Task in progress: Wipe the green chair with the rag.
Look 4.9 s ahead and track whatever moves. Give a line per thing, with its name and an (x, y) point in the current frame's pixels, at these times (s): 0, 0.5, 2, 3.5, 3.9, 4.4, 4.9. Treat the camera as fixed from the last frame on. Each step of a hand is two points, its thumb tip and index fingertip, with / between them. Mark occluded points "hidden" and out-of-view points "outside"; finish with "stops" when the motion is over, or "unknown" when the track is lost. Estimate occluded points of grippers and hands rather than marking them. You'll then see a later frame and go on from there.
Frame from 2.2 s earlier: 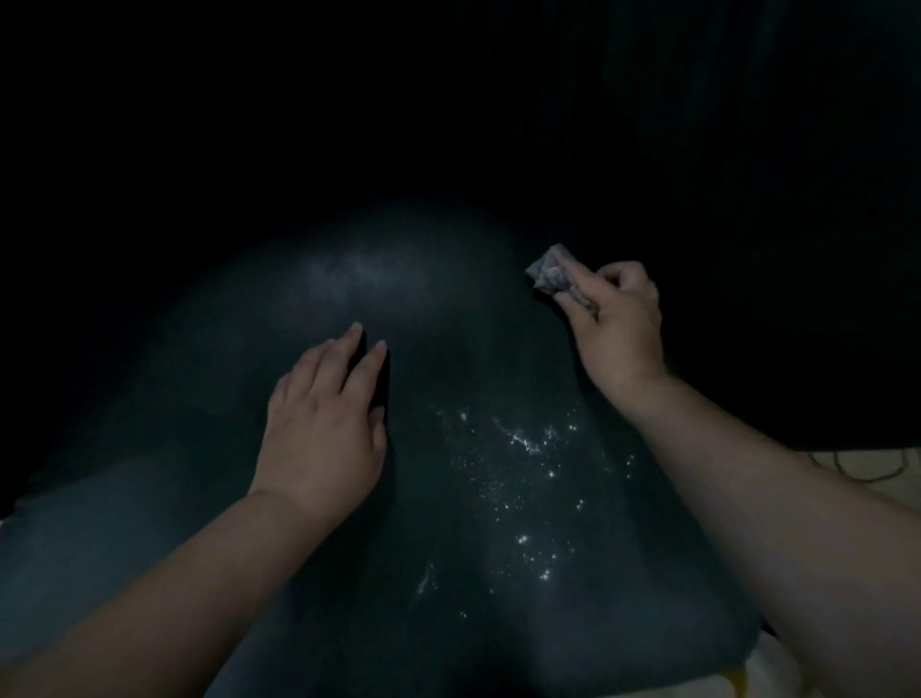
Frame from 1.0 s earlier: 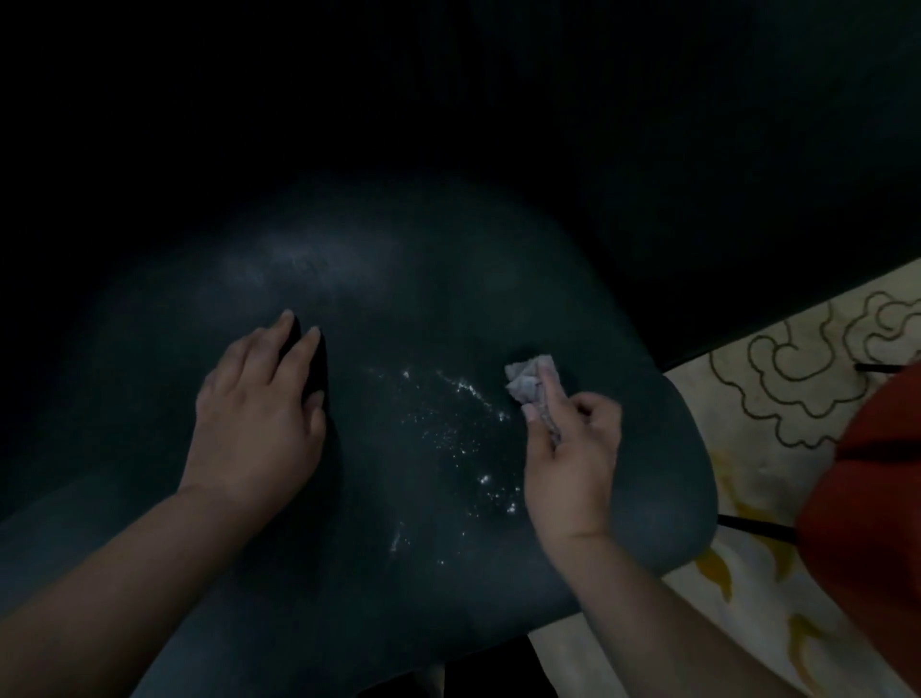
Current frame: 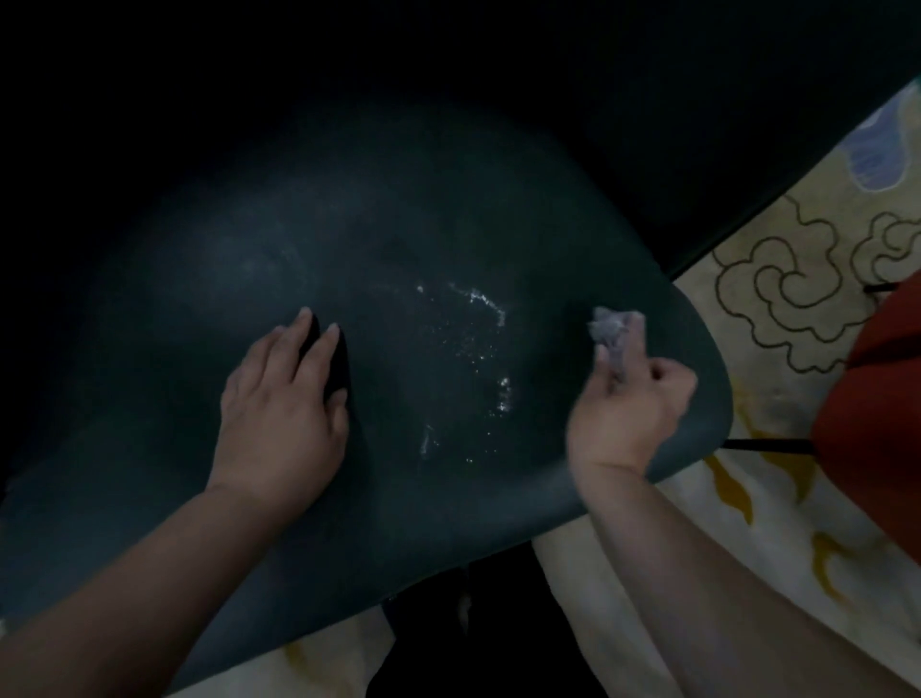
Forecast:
small gray rag: (614, 332) (530, 286) (435, 278) (438, 359) (531, 294) (373, 241) (325, 226)
left hand: (335, 395)/(322, 331) (331, 391)/(315, 332) (345, 440)/(316, 370) (273, 504)/(239, 439) (325, 444)/(295, 382) (208, 484)/(164, 430) (195, 489)/(145, 436)
right hand: (605, 347)/(638, 320) (522, 312)/(553, 262) (465, 300)/(433, 260) (454, 371)/(461, 339) (528, 299)/(551, 305) (376, 247)/(398, 243) (321, 239)/(341, 221)

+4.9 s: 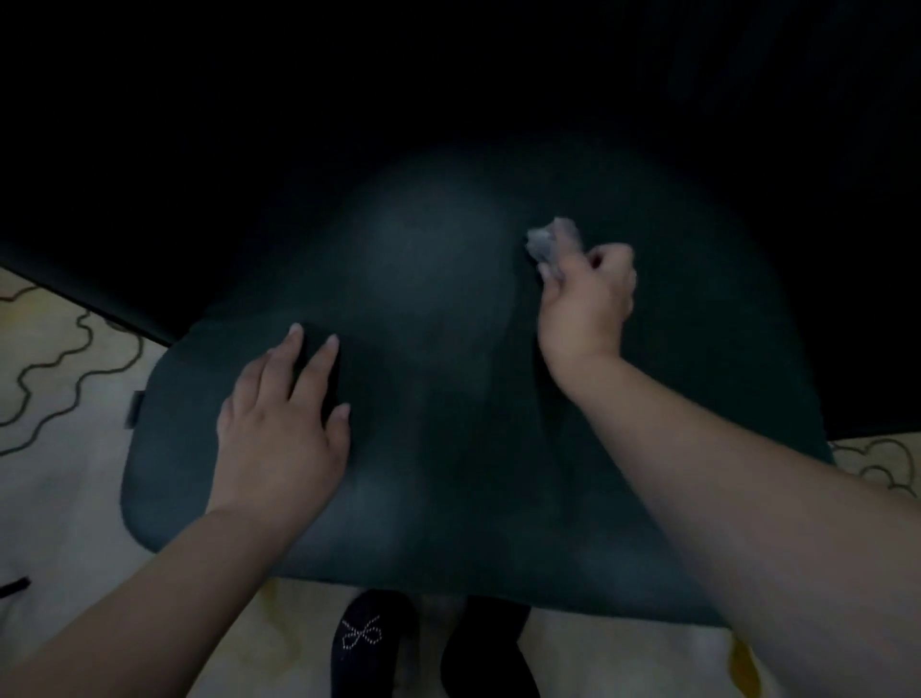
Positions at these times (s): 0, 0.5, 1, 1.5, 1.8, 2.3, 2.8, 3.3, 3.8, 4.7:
small gray rag: (548, 242) (452, 199) (356, 266) (255, 405) (233, 314) (386, 423) (474, 353) outside hidden outside
left hand: (341, 408)/(324, 343) (312, 402)/(286, 340) (263, 443)/(228, 383) (221, 466)/(186, 410) (203, 480)/(165, 425) (228, 501)/(194, 437) outside unknown
right hand: (540, 251)/(561, 243) (472, 210)/(460, 180) (368, 271)/(363, 241) (261, 403)/(247, 374) (252, 317)/(239, 287) (420, 443)/(381, 398) (479, 379)/(473, 289) outside unknown

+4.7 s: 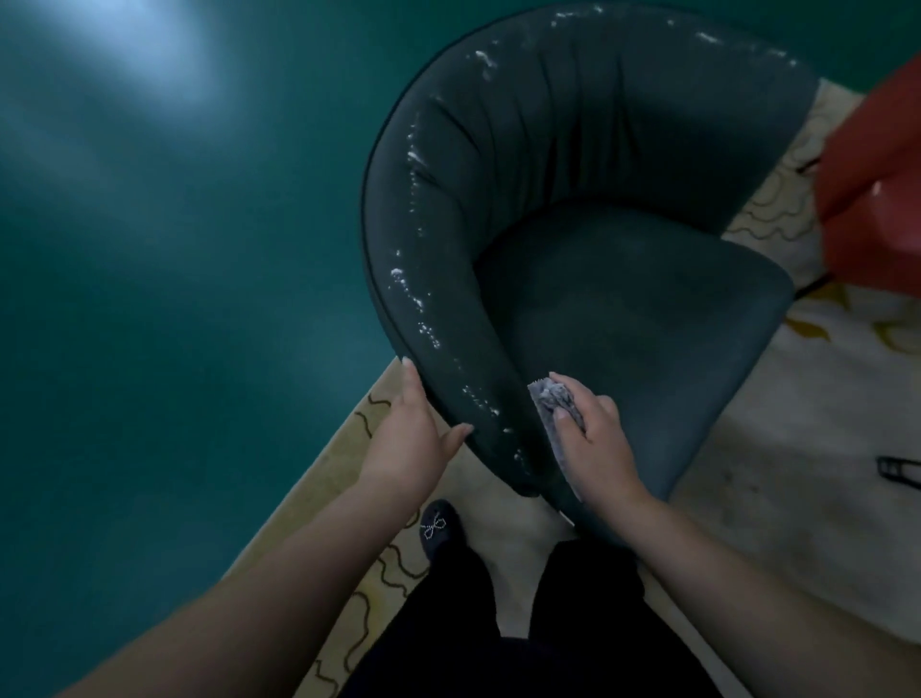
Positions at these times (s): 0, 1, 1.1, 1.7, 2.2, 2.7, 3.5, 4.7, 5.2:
small gray rag: (553, 404) (514, 412) (521, 414) (471, 383) (478, 399) (457, 371) (413, 313) (390, 269) (390, 209)
left hand: (469, 421)/(405, 348) (470, 425)/(406, 341) (467, 420)/(405, 338) (458, 415)/(395, 331) (433, 382)/(378, 303) (413, 356)/(368, 269) (378, 295)/(368, 226) (363, 236)/(357, 189) (360, 227)/(359, 186)
right hand: (558, 407)/(547, 374) (516, 421)/(523, 381) (522, 423)/(528, 383) (477, 393)/(469, 352) (482, 414)/(467, 370) (462, 387)/(447, 343) (412, 326)/(397, 292) (392, 275)/(370, 252) (392, 217)/(375, 194)

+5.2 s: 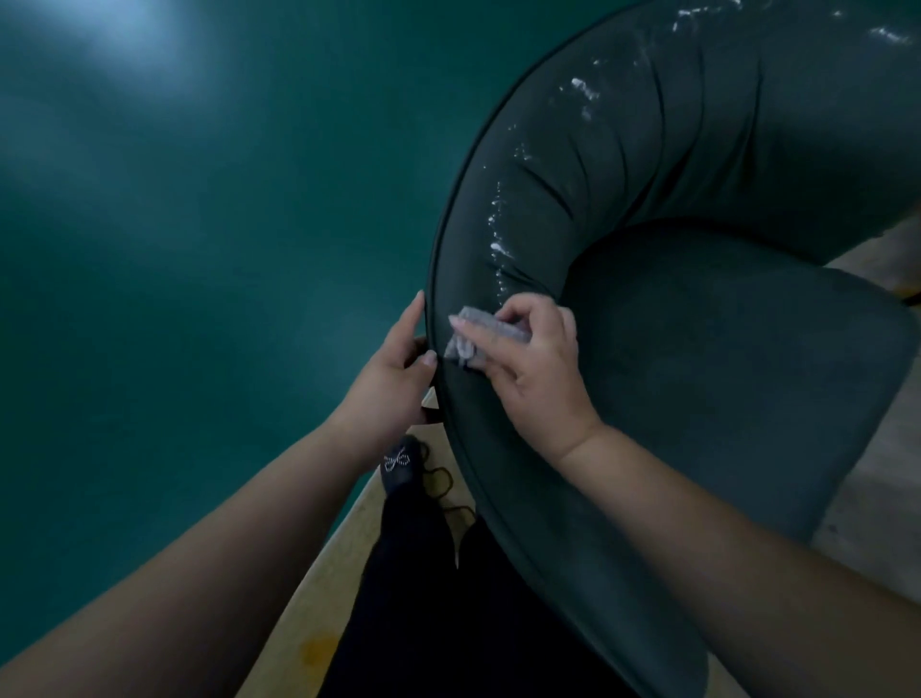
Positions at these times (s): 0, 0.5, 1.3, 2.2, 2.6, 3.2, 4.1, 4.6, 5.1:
small gray rag: (478, 335) (467, 290) (492, 241) (510, 280) (521, 276) (477, 318) (485, 204) (517, 143) (532, 100)
left hand: (432, 351)/(425, 290) (426, 308)/(430, 250) (446, 290)/(450, 201) (446, 293)/(451, 201) (447, 287)/(450, 202) (444, 343)/(448, 231) (462, 294)/(466, 205) (473, 244)/(481, 155) (476, 208)/(500, 126)
right hand: (480, 346)/(456, 316) (471, 300)/(450, 270) (492, 265)/(482, 215) (507, 301)/(513, 258) (515, 292)/(523, 258) (478, 328)/(463, 297) (494, 220)/(474, 184) (522, 163)/(512, 121) (530, 119)/(533, 70)

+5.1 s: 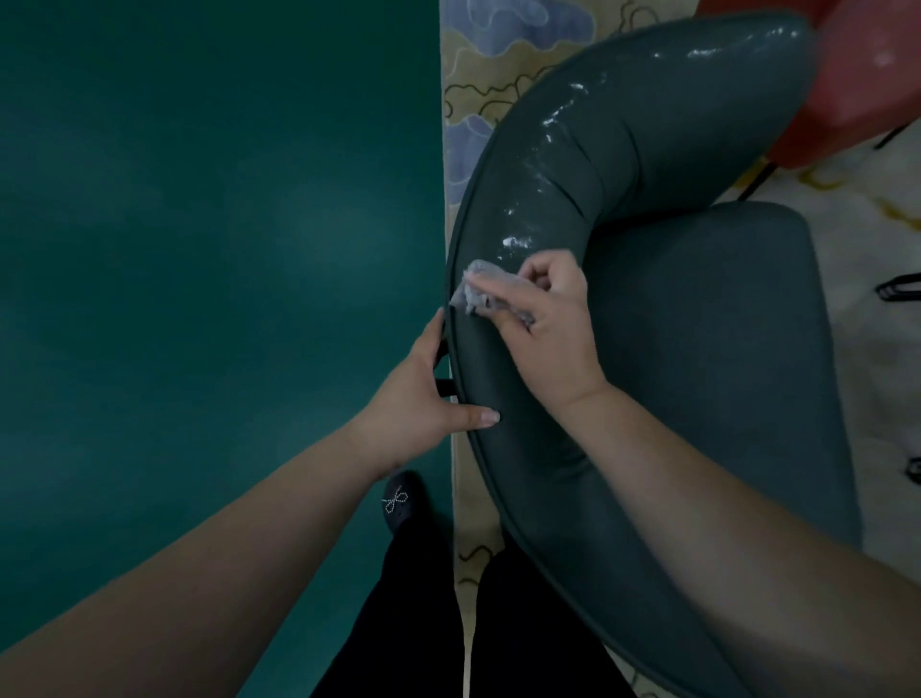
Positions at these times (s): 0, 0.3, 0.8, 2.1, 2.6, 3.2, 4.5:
small gray rag: (486, 289) (497, 321) (505, 233) (522, 175) (566, 227) (543, 202) (572, 189)
left hand: (496, 417)/(450, 309) (482, 385)/(463, 271) (484, 340)/(475, 235) (494, 276)/(490, 180) (493, 271)/(489, 177) (504, 219)/(496, 159) (507, 214)/(498, 148)
right hand: (492, 304)/(474, 266) (503, 335)/(487, 300) (508, 251)/(497, 214) (524, 191)/(520, 152) (559, 228)/(575, 212) (540, 213)/(553, 180) (563, 185)/(570, 185)

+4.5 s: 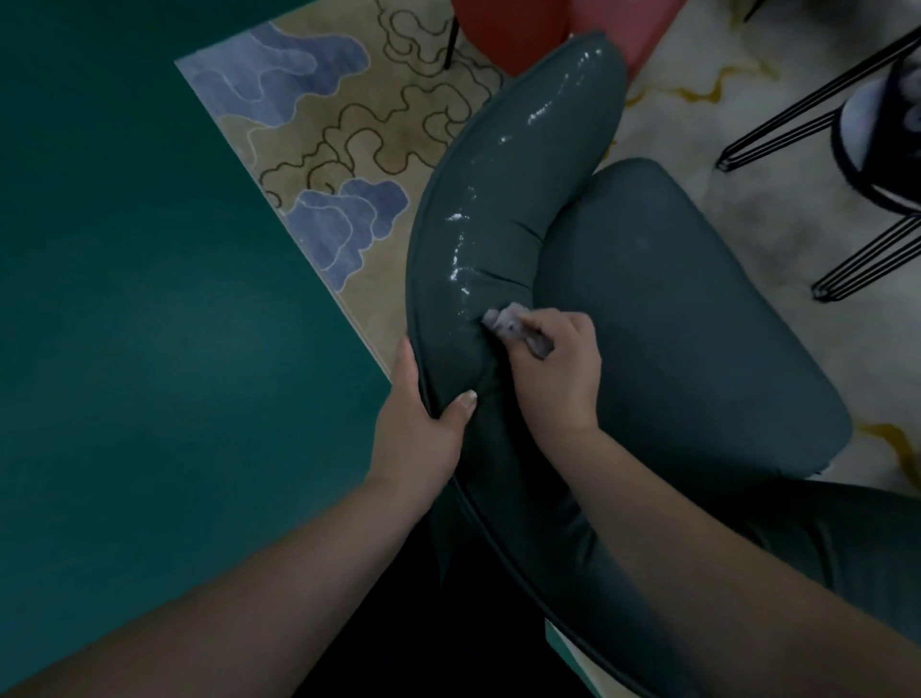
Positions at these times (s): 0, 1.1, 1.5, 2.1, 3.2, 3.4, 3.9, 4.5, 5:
small gray rag: (512, 325) (499, 299) (481, 290) (460, 321) (444, 262) (431, 219) (446, 233) (447, 224) (463, 164)
left hand: (471, 392)/(418, 325) (407, 338)/(405, 308) (407, 338)/(407, 306) (407, 338)/(406, 310) (460, 326)/(408, 272) stops
right hand: (502, 326)/(508, 322) (494, 311)/(497, 291) (480, 302)/(481, 274) (462, 333)/(444, 308) (448, 272)/(431, 252) (432, 225)/(422, 208) (447, 249)/(435, 221) (447, 232)/(436, 212) (460, 169)/(453, 143)

